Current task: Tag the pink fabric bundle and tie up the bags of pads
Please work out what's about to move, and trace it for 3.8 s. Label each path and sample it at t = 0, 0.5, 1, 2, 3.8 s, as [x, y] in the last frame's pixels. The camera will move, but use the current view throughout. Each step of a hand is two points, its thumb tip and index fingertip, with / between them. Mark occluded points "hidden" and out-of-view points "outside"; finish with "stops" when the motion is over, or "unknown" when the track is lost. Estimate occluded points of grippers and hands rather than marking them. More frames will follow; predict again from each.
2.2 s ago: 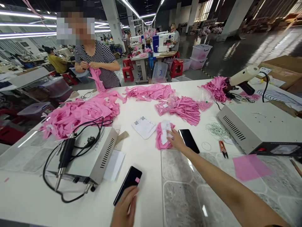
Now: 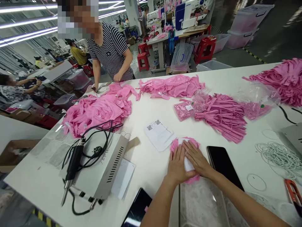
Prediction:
pink fabric bundle with white label: [186, 160] [186, 160] [187, 162] [183, 171] [169, 181]
left hand: [198, 176]/[183, 148] [199, 176]/[183, 149] [174, 165]/[169, 158] [181, 169]/[176, 160] [144, 135]/[144, 137]

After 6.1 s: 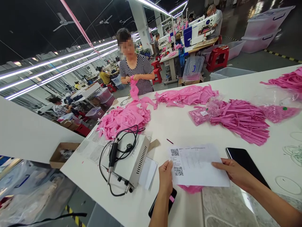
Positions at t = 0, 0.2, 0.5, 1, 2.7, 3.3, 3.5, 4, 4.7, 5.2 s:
pink fabric bundle with white label: [191, 184] [191, 184] [192, 168] [189, 166] [190, 164] stops
white paper sheet with QR codes: [199, 165] [199, 146] [201, 137] [199, 136] stops
thin wooden pencil: hidden hidden hidden hidden outside [208, 171] [210, 172] [205, 170] [209, 168] [209, 167]
left hand: [171, 160]/[175, 158] [170, 160]/[172, 158] [188, 171]/[183, 159] [193, 168]/[184, 155] [192, 171]/[178, 159] stops
right hand: [211, 162]/[209, 164] [211, 149]/[212, 149] [211, 147]/[214, 141] [187, 155]/[183, 146] [286, 184]/[283, 185] [197, 166]/[193, 165] [196, 167]/[197, 168] stops

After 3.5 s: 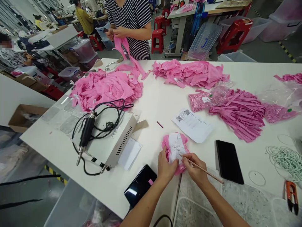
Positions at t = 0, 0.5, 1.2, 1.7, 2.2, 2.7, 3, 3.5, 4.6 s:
white paper sheet with QR codes: [192, 125] [192, 125] [192, 125] [192, 125] [192, 125] [188, 124] [186, 122] [197, 119] [197, 172]
thin wooden pencil: [202, 170] [197, 166] [201, 165] [202, 164] [214, 142] [206, 139] [201, 137] stops
left hand: [176, 161]/[166, 147] [175, 159]/[166, 147] [175, 160]/[165, 147] [175, 159]/[166, 147] [175, 156]/[163, 144] [170, 155]/[158, 147] [171, 157]/[161, 147] [168, 150]/[159, 142] [173, 171]/[174, 166]
right hand: [184, 158]/[184, 158] [181, 157]/[182, 160] [184, 157]/[185, 160] [183, 156]/[184, 159] [212, 138]/[206, 132] [204, 126]/[204, 121] [196, 124]/[198, 113] [206, 121]/[206, 118] [211, 175]/[207, 167]

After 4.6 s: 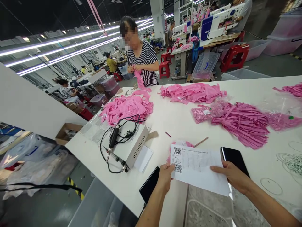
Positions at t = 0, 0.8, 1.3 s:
white paper sheet with QR codes: [199, 168] [217, 169] [227, 172]
left hand: [177, 163]/[179, 164] [181, 153]/[168, 150] [181, 149]/[180, 151]
right hand: [209, 168]/[207, 164] [230, 170]/[229, 167] [241, 176]/[240, 173]

